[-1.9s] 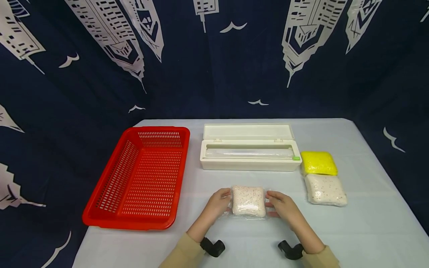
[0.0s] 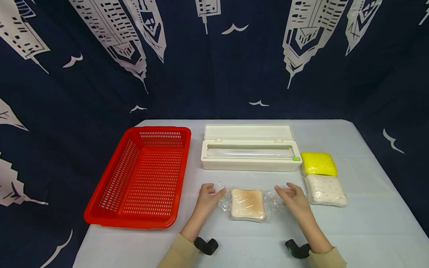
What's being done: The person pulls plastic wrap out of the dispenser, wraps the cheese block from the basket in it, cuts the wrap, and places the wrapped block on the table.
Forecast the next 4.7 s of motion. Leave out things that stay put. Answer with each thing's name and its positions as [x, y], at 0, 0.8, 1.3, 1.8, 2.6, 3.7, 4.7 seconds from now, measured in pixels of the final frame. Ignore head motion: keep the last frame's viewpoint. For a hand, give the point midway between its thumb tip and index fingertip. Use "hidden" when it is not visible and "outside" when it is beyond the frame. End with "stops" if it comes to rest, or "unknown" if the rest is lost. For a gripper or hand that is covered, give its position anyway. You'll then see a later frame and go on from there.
left hand: [224, 187] [239, 189] [232, 186] [230, 192] [233, 200] [230, 198] [252, 213]
right hand: [286, 185] [258, 192] [267, 190] [258, 203] stops

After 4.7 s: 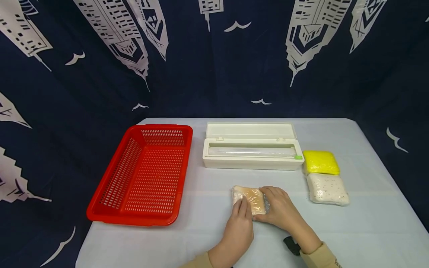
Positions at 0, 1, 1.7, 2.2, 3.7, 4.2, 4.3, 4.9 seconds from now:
left hand: [254, 212] [252, 205] [242, 197] [244, 203] stops
right hand: [261, 203] [261, 204] [263, 204] [280, 191] [276, 203] [278, 197] [276, 202] [276, 195]

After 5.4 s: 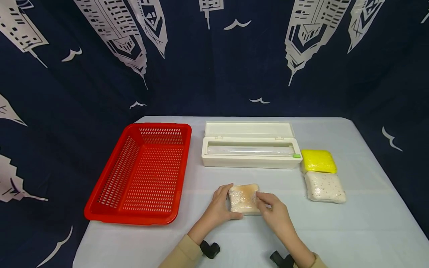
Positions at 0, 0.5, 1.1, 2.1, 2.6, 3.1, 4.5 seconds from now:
left hand: [242, 200] [244, 200] [236, 190] [238, 191] [239, 204] [225, 190] unknown
right hand: [261, 198] [252, 205] [262, 192] [265, 192] [264, 203] [258, 196] unknown

